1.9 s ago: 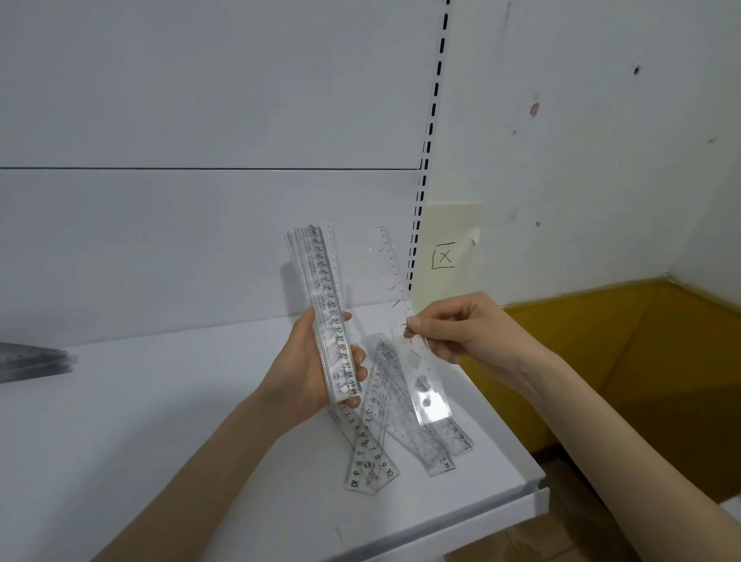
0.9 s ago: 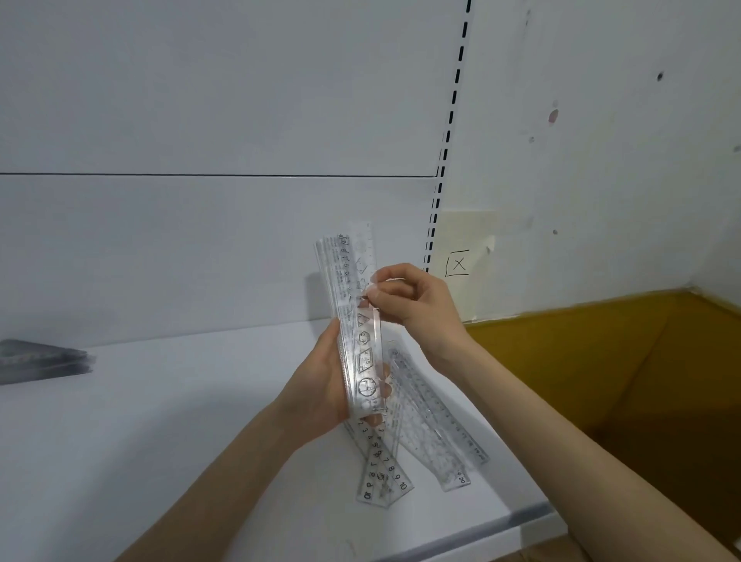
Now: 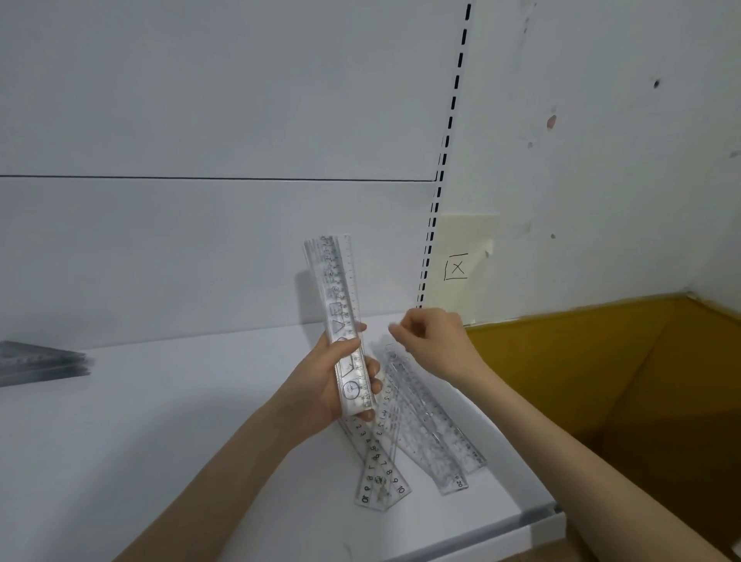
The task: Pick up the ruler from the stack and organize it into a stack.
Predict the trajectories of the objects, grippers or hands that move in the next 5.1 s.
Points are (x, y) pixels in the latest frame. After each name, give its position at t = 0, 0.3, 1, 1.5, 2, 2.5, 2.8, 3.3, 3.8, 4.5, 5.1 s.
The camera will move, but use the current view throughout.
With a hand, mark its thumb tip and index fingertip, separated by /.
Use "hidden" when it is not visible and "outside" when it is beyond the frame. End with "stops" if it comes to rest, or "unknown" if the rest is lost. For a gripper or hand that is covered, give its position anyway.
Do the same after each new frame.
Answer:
bundle of clear rulers: (342, 324) (333, 322) (339, 327) (339, 324) (353, 336) (351, 331) (353, 332) (346, 320) (331, 322) (335, 325) (348, 331)
clear stencil ruler: hidden (432, 411) (426, 330) (432, 342) (383, 335) (353, 321) (354, 325) hidden hidden hidden hidden
clear numbered ruler: (434, 414) (434, 414) (434, 414) (434, 414) (434, 414) (434, 414) (434, 414) (434, 414) (438, 414) (442, 353) (363, 334)
left hand: (364, 341)/(371, 325) (353, 336)/(361, 323) (361, 342)/(368, 327) (365, 342)/(371, 325) (364, 338)/(396, 350) (374, 351)/(382, 331) (375, 356)/(381, 334) (369, 345)/(377, 324) (353, 340)/(361, 325) (360, 342)/(366, 327) (374, 333)/(388, 349)
right hand: (390, 321)/(401, 341) (411, 406)/(436, 396) (430, 331)/(425, 336) (429, 334)/(427, 306) (381, 341)/(388, 318) (346, 319)/(362, 299) (347, 325)/(364, 307) (397, 360)/(422, 373) (418, 398)/(428, 400) (431, 339)/(429, 340) (365, 337)/(363, 339)

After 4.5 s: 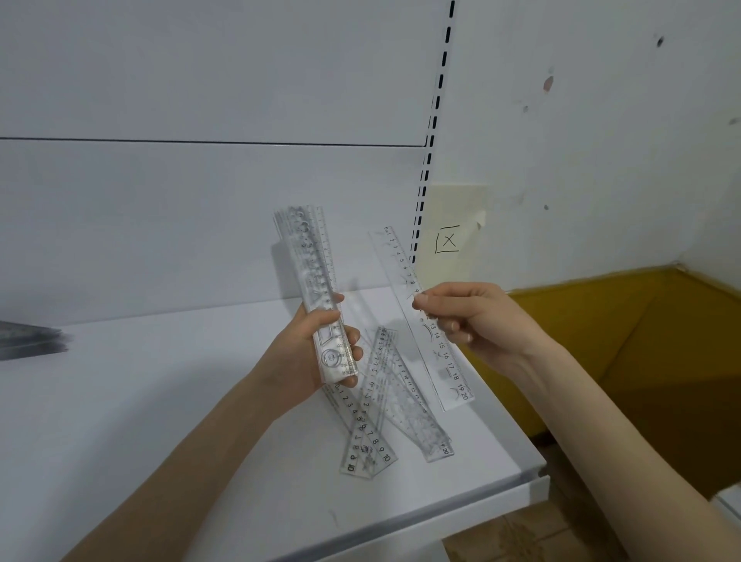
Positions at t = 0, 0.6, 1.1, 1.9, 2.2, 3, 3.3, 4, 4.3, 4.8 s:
clear numbered ruler: (423, 316) (341, 299) (327, 298) hidden hidden hidden hidden hidden hidden hidden
clear stencil ruler: (408, 400) (408, 400) (408, 400) (398, 379) (399, 323) (391, 299) (379, 279) (353, 286) (330, 284) (325, 298)
left hand: (344, 313)/(351, 297) (358, 302)/(373, 319) (367, 331)/(362, 310) (348, 312)/(343, 296) (346, 305)/(347, 299) (344, 308)/(355, 305) (348, 297)/(354, 301) (347, 299)/(366, 308) (341, 299)/(362, 311) (350, 305)/(356, 309)
right hand: (416, 308)/(414, 309) (349, 307)/(348, 309) (320, 293)/(341, 301) (396, 360)/(416, 375) (409, 309)/(417, 320) (381, 300)/(377, 305) (384, 291)/(377, 305) (363, 283)/(372, 253) (341, 274)/(347, 257) (331, 270)/(347, 258)

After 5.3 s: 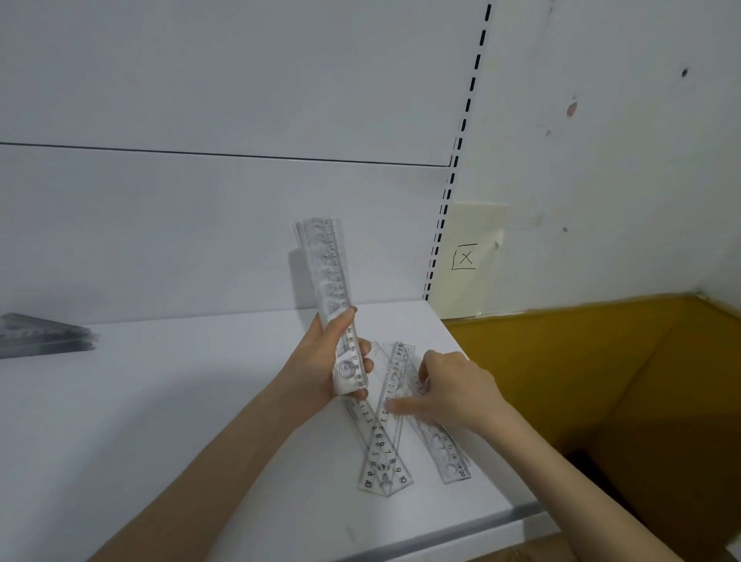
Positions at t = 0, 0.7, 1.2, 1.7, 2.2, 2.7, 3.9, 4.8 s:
bundle of clear rulers: (336, 306) (337, 309) (341, 309) (353, 316) (351, 321) (330, 309) (340, 313) (347, 313)
clear stencil ruler: (426, 411) (457, 347) (438, 331) (385, 298) (344, 318) hidden hidden hidden
clear ruler with bold numbers: (388, 417) (388, 417) (388, 417) (388, 417) (388, 417) (409, 413) (462, 316) (414, 360)
left hand: (357, 309)/(359, 308) (360, 315)/(364, 312) (362, 314)/(369, 313) (375, 314)/(382, 325) (389, 354)/(380, 324) (370, 338)/(361, 313) (381, 345)/(370, 316) (394, 348)/(379, 317)
right hand: (380, 404)/(424, 381) (442, 322)/(424, 349) (435, 326)/(426, 347) (383, 308)/(384, 311) (344, 313)/(373, 313) (407, 387)/(434, 397) (466, 292)/(454, 310) (411, 372)/(439, 268)

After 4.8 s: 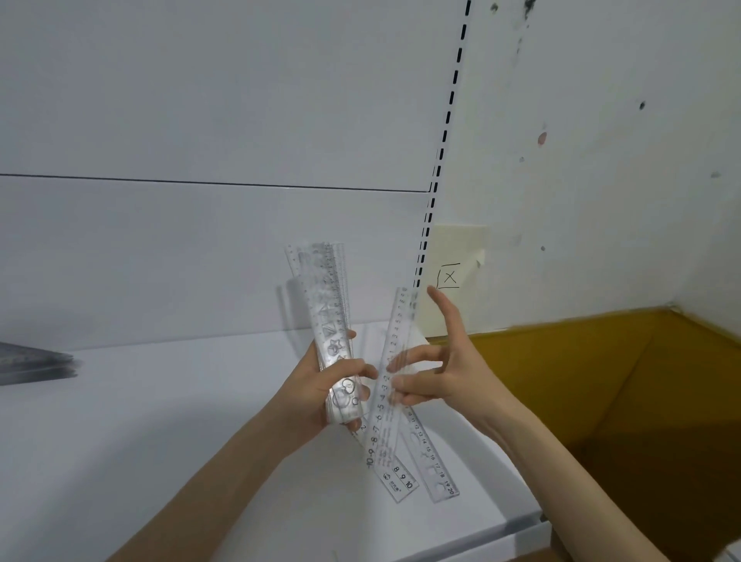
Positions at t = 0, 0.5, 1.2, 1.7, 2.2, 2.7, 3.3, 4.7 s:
bundle of clear rulers: (331, 333) (334, 330) (335, 337) (350, 350) (345, 355) (342, 339) (344, 340) (312, 303)
clear ruler with bold numbers: (391, 378) (388, 391) (359, 332) (347, 332) (337, 351) (347, 336) hidden hidden
left hand: (376, 366)/(363, 336) (374, 375)/(363, 338) (372, 350)/(369, 348) (387, 394)/(385, 358) (377, 398)/(374, 362) (377, 380)/(363, 339) (378, 390)/(364, 344) (343, 349)/(332, 305)
right hand: (393, 389)/(418, 288) (406, 390)/(407, 384) (356, 314)/(358, 326) (340, 315)/(352, 322) (304, 328)/(347, 302) (327, 290)/(371, 289) (314, 303)/(342, 306) (364, 329)/(372, 348)

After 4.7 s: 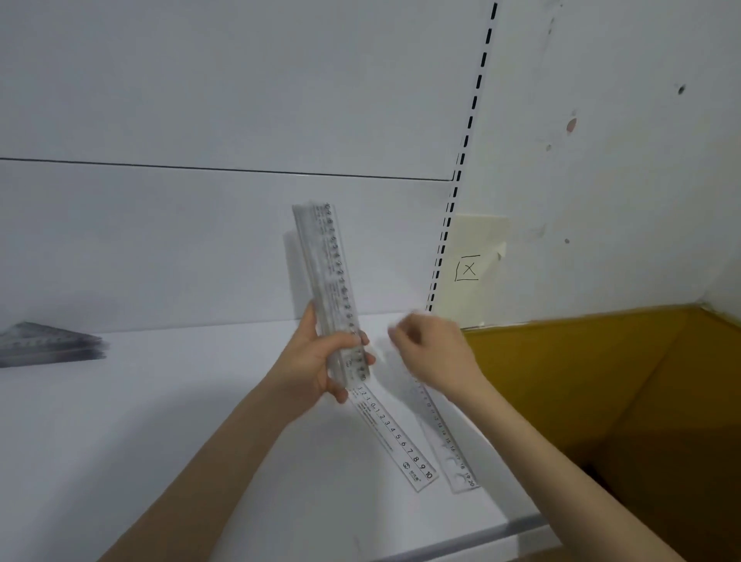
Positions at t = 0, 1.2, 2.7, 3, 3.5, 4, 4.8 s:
bundle of clear rulers: (332, 295) (328, 304) (354, 321) (371, 329) (367, 332) (344, 319) (354, 362)
clear ruler with bold numbers: (388, 431) (406, 308) hidden hidden hidden hidden hidden
clear numbered stencil ruler: (437, 423) (437, 423) (487, 408) (452, 343) (382, 331) hidden hidden
left hand: (363, 343)/(352, 298) (360, 344)/(349, 306) (381, 377)/(373, 325) (401, 383)/(388, 331) (398, 389)/(385, 329) (366, 347)/(374, 336) (268, 371)/(258, 301)
right hand: (383, 323)/(391, 342) (408, 318)/(410, 320) (473, 392)/(493, 401) (445, 332)/(446, 338) (379, 315)/(381, 321) (312, 333)/(345, 327) (353, 389)/(377, 360)

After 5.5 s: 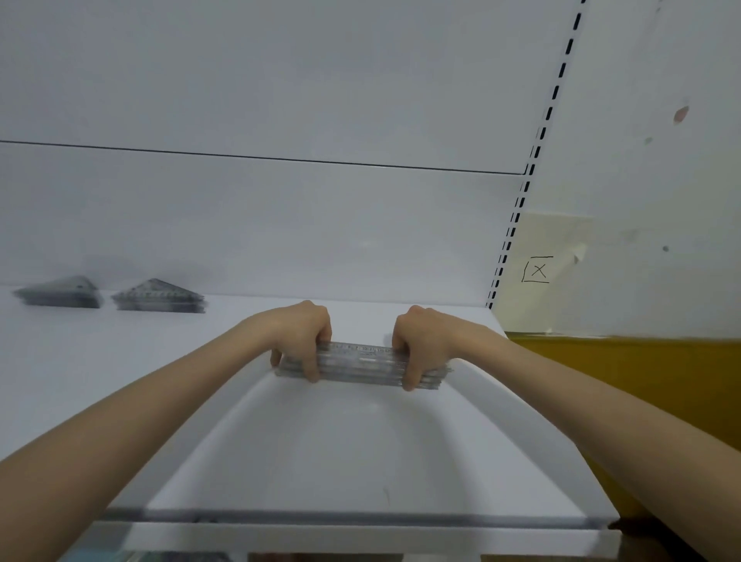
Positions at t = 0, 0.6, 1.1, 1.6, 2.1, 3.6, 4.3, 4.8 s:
bundle of clear rulers: (361, 365) (358, 365) (363, 367) (357, 366) (355, 368) (358, 368) (333, 340) (296, 302)
left hand: (310, 386)/(310, 362) (301, 388)/(316, 358) (301, 387)/(319, 357) (294, 386)/(299, 361) (293, 384)/(296, 361) (295, 380)/(304, 359) (278, 350)/(277, 337) (244, 306)/(250, 298)
right hand: (407, 388)/(414, 365) (443, 390)/(444, 373) (449, 389)/(441, 366) (434, 398)/(435, 373) (428, 393)/(435, 370) (418, 388)/(420, 370) (387, 355)/(392, 344) (340, 315)/(340, 306)

